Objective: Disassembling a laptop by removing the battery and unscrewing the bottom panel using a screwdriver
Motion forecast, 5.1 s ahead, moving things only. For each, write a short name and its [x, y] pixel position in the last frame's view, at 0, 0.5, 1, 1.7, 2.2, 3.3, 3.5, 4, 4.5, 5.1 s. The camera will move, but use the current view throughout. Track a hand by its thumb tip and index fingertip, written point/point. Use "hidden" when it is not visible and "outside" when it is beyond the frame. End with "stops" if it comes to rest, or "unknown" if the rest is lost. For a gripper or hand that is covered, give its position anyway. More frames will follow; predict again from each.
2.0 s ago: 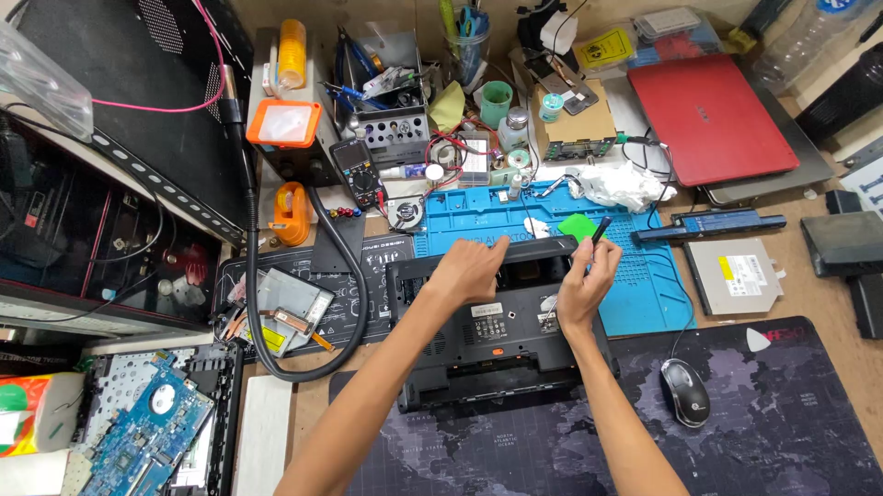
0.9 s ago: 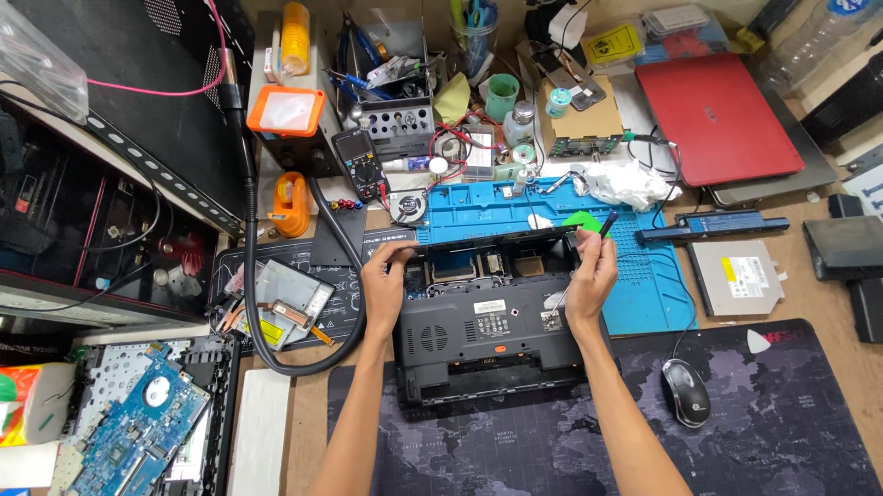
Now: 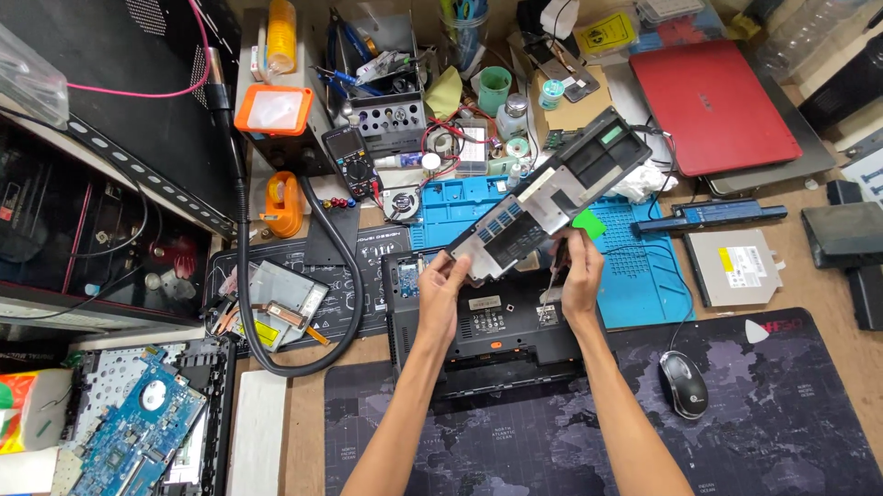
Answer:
black and silver laptop access panel: [546, 197] [571, 225] [574, 235] [568, 233] [562, 228] [763, 320] [814, 360] [760, 337] [785, 324] [783, 326]
precision screwdriver: [557, 259] [551, 296] [558, 312] [552, 309] [574, 290] [569, 271] [584, 270] [585, 271] [585, 271] [575, 272]
left hand: [470, 257]/[469, 247] [520, 294]/[516, 281] [548, 335]/[537, 300] [557, 309]/[561, 298] [555, 286]/[566, 278] [570, 295]/[573, 267] [590, 292]/[589, 265] [589, 292]/[589, 266] [590, 293]/[589, 265] [575, 294]/[577, 265]
right hand: [574, 232]/[552, 239] [593, 236]/[572, 240] [600, 231]/[590, 236] [600, 231]/[585, 237] [592, 236]/[578, 244] [803, 316]/[801, 311] [847, 379]/[848, 376] [788, 349]/[835, 354] [796, 339]/[845, 347] [716, 322]/[755, 308]

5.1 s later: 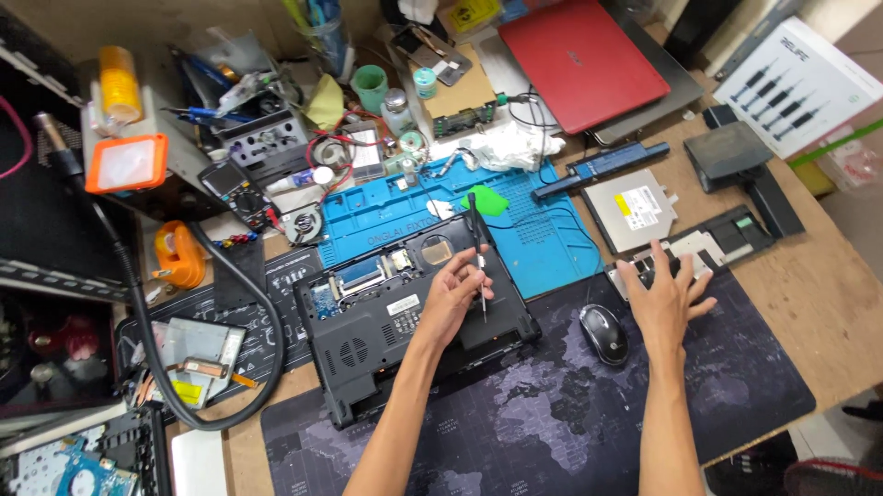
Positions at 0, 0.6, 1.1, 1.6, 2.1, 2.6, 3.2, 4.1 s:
black laptop: [411, 317] [411, 317] [411, 317] [411, 317] [411, 317] [403, 311] [414, 311] [405, 287]
precision screwdriver: [479, 252] [467, 255] [442, 268] [453, 264] [448, 266] [474, 274] [520, 290] [505, 289]
left hand: [482, 274]/[481, 244] [461, 275]/[465, 263] [390, 309]/[397, 297] [364, 346]/[371, 340] [325, 363]/[316, 339] [323, 369]/[303, 344] [308, 380]/[305, 354] [305, 323]/[300, 320]
right hand: [620, 266]/[653, 244] [488, 248]/[485, 230] [464, 250]/[462, 243] [472, 244]/[469, 239] [464, 247]/[460, 243] [491, 248]/[483, 256] [526, 254]/[507, 249] [511, 254]/[500, 270]

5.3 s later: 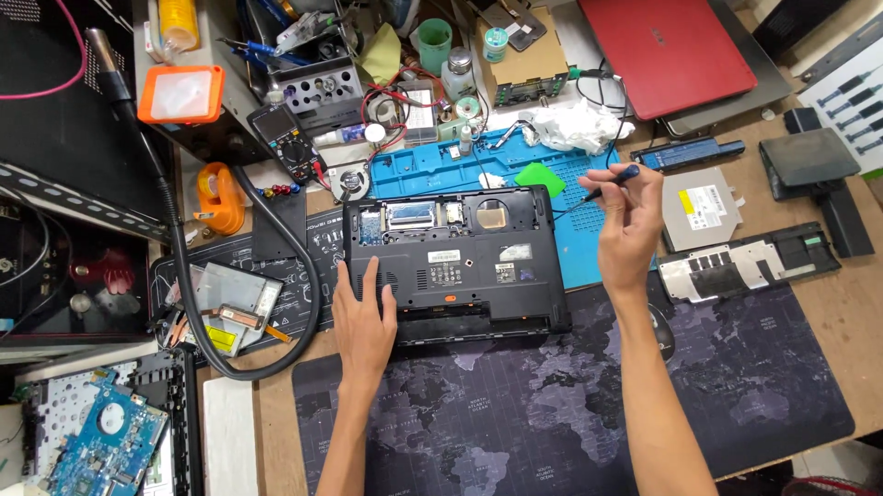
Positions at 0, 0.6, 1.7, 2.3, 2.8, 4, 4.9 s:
precision screwdriver: [593, 193] [585, 187] [577, 192] stops
left hand: [386, 288]/[374, 260] [387, 288]/[375, 260] [384, 290]/[372, 261] [384, 289]/[372, 262] [383, 289]/[371, 261] [415, 257]/[426, 242] [418, 259]/[427, 244]
right hand: [612, 182]/[612, 172] [587, 178]/[611, 159] [575, 174]/[601, 169] [578, 171]/[610, 162] [588, 173]/[609, 167] [576, 177]/[600, 170] [579, 181]/[602, 163]

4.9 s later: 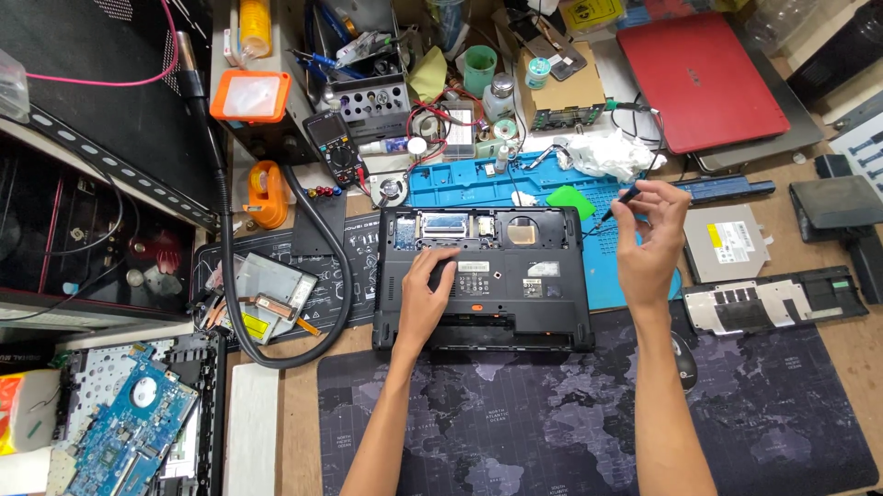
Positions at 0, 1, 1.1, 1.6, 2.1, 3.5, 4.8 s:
precision screwdriver: [615, 208] [539, 247] [537, 249] [529, 252] stops
left hand: [454, 264]/[464, 250] [459, 266]/[461, 265] [456, 262]/[460, 262] [415, 181]/[413, 181] [413, 179]/[419, 175] [411, 193]/[420, 181] [415, 192]/[416, 182]
right hand: [619, 201]/[642, 186] [570, 237]/[600, 226] [563, 239]/[592, 227] [553, 240]/[581, 223] stops

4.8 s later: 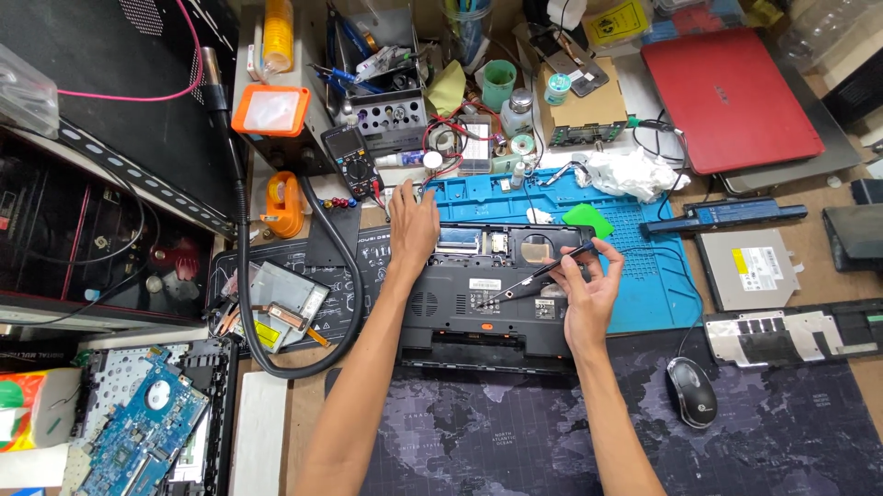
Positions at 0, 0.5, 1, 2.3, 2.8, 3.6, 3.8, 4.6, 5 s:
precision screwdriver: [542, 271] [542, 271] [543, 270] [636, 207] [632, 199] [534, 198] [441, 217] [393, 231] [484, 224]
left hand: [430, 204]/[432, 194] [432, 206]/[435, 195] [439, 212]/[436, 197] [470, 287]/[459, 252] [469, 286]/[458, 252] [421, 301]/[407, 264] [402, 301]/[387, 268] [339, 299]/[370, 268] [350, 298]/[377, 273]
right hand: [568, 258]/[598, 242] [567, 259]/[597, 240] [568, 258]/[598, 241] [648, 199]/[671, 184] [637, 185]/[667, 174] [529, 199]/[560, 175] [442, 221]/[462, 196] [389, 232]/[397, 207] [481, 227]/[498, 190]

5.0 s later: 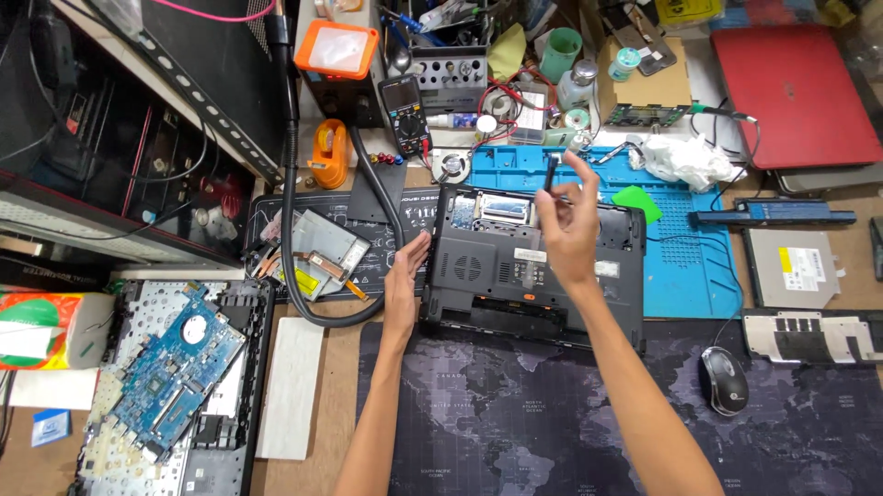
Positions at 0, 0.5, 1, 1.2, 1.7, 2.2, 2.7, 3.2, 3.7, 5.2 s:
precision screwdriver: [546, 193] [593, 250] stops
left hand: [398, 254]/[424, 233] [429, 257]/[441, 239] [433, 259]/[442, 241] [415, 285]/[422, 265] [298, 414]/[323, 392] unknown
right hand: [543, 195]/[567, 158] [590, 225]/[597, 202] stops

